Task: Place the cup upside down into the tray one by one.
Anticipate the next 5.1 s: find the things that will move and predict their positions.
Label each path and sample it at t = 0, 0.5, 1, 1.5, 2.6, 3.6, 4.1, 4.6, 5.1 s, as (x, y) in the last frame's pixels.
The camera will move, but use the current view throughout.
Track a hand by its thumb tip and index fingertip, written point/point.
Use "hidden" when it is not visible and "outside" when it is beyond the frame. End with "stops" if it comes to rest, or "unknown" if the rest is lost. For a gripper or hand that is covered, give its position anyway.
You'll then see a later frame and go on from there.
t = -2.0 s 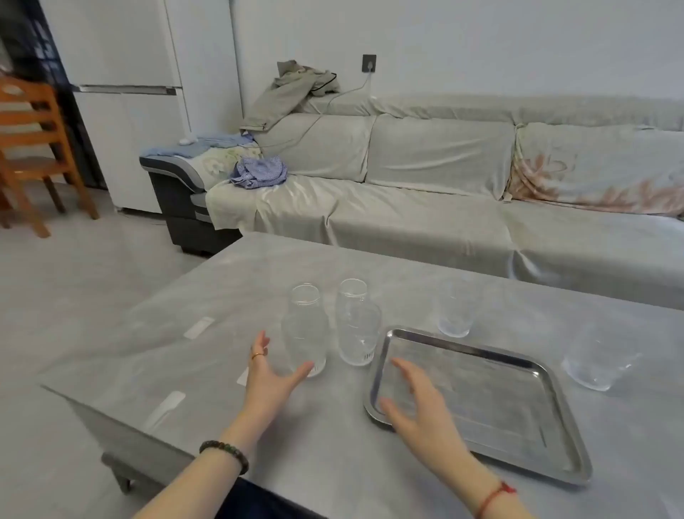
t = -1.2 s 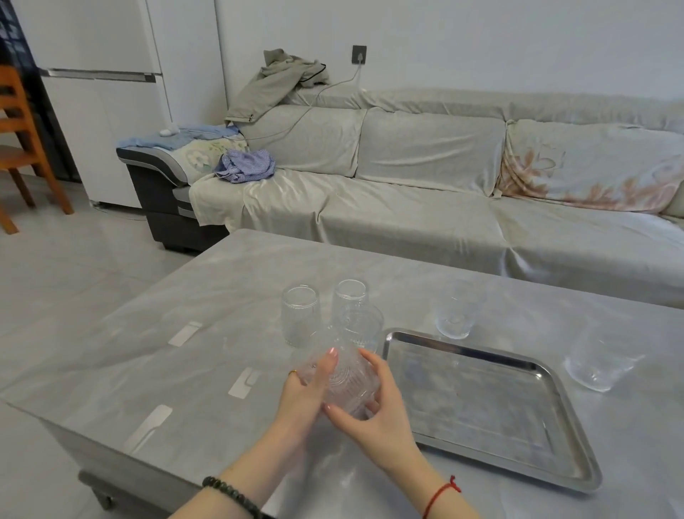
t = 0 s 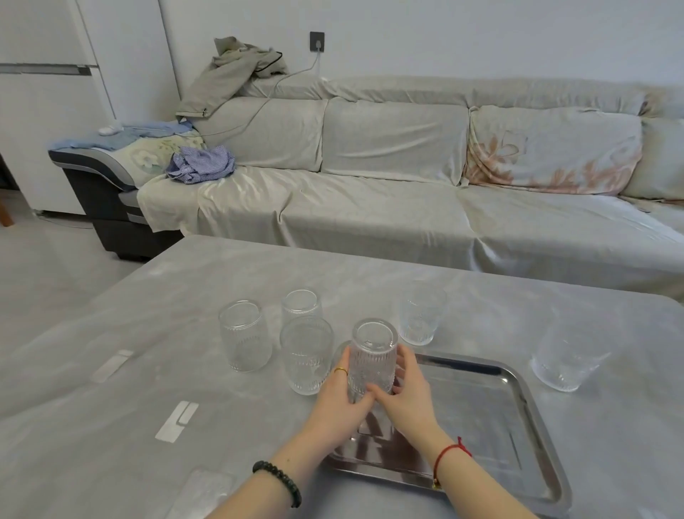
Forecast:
clear ribbed glass cup: (420, 316) (420, 316) (420, 316) (423, 304) (432, 371) (428, 366) stops
clear ribbed glass cup: (307, 356) (307, 356) (307, 356) (307, 356) (307, 356) (307, 356) (309, 349) (353, 389) (527, 402)
left hand: (377, 385)/(355, 337) (374, 395)/(366, 348) (440, 337)/(408, 312) (446, 315)/(409, 303) (429, 400)/(403, 358) (359, 383)/(360, 371) (334, 362)/(290, 326) (342, 376)/(358, 379) (506, 433)/(463, 385)
right hand: (365, 388)/(388, 342) (369, 391)/(384, 345) (427, 349)/(449, 318) (417, 325)/(431, 301) (409, 369)/(430, 318) (377, 410)/(379, 394) (307, 396)/(332, 349) (329, 429)/(367, 377) (501, 417)/(543, 368)

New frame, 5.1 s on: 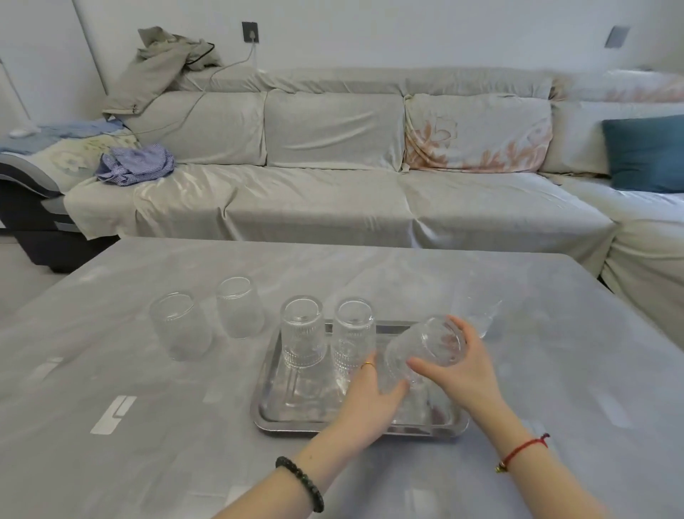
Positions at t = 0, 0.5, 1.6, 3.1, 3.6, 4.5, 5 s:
clear ribbed glass cup: (425, 348) (412, 331) stops
clear ribbed glass cup: (182, 325) (182, 325) (179, 324) (291, 379) stops
clear ribbed glass cup: (240, 306) (240, 306) (240, 306) (240, 306) (238, 308) (368, 403) (354, 377)
left hand: (408, 375)/(378, 343) (409, 361)/(388, 315) (201, 333)/(162, 314) (242, 324)/(229, 312) (256, 311)/(227, 297) (354, 416)/(339, 360) (290, 425)/(258, 367)
right hand: (405, 363)/(437, 318) (390, 343)/(422, 307) (270, 394)/(260, 362) (268, 414)/(301, 354) (272, 412)/(303, 349) (336, 442)/(367, 368) (325, 401)/(368, 344)

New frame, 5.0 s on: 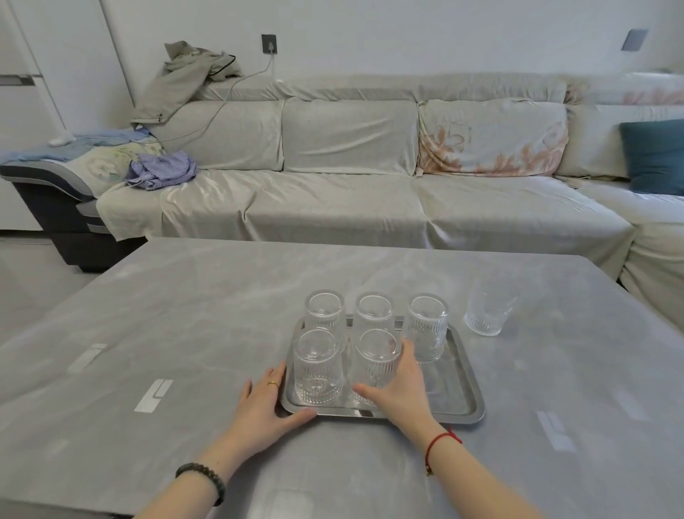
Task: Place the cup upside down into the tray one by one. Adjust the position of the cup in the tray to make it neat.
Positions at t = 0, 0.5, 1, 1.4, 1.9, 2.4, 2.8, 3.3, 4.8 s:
clear ribbed glass cup: (491, 307) (491, 307) (492, 308) (496, 307) (472, 353) (433, 369) stops
left hand: (316, 408)/(284, 355) (314, 409)/(286, 354) (317, 412)/(292, 357) (318, 414)/(296, 358) (316, 411)/(286, 356) (318, 407)/(287, 352) (316, 403)/(287, 350) (329, 381)/(311, 341) (309, 287)/(313, 294)
right hand: (349, 386)/(389, 335) (450, 359)/(454, 335) (469, 319)/(507, 305) (473, 319)/(505, 301) (468, 368)/(475, 317) (421, 374)/(432, 324) (427, 394)/(457, 339) (415, 393)/(443, 349) (451, 300)/(430, 307)

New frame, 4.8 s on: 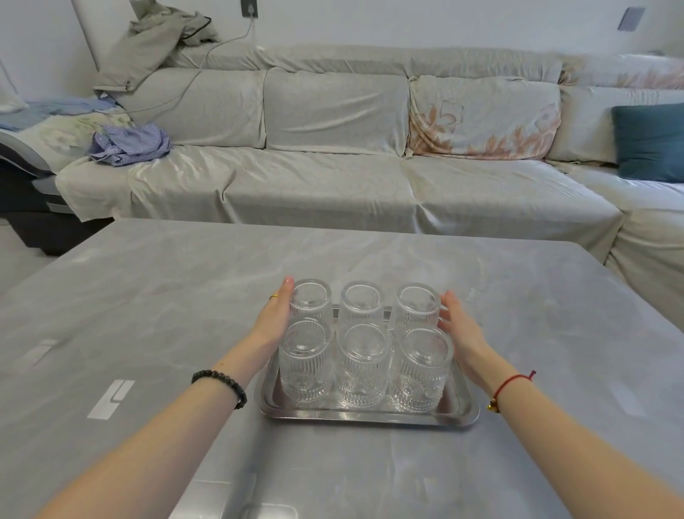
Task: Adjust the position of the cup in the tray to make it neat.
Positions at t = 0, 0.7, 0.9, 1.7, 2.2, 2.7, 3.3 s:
left hand: (289, 276)/(294, 283) (285, 280)/(286, 279) (276, 302)/(285, 295) (306, 383)/(291, 343) (297, 398)/(274, 349) (302, 410)/(281, 353) (304, 380)/(291, 345)
right hand: (446, 291)/(422, 298) (434, 289)/(431, 280) (383, 286)/(381, 270) (400, 387)/(438, 323) (387, 430)/(381, 402) (369, 417)/(358, 395) (425, 393)/(446, 360)

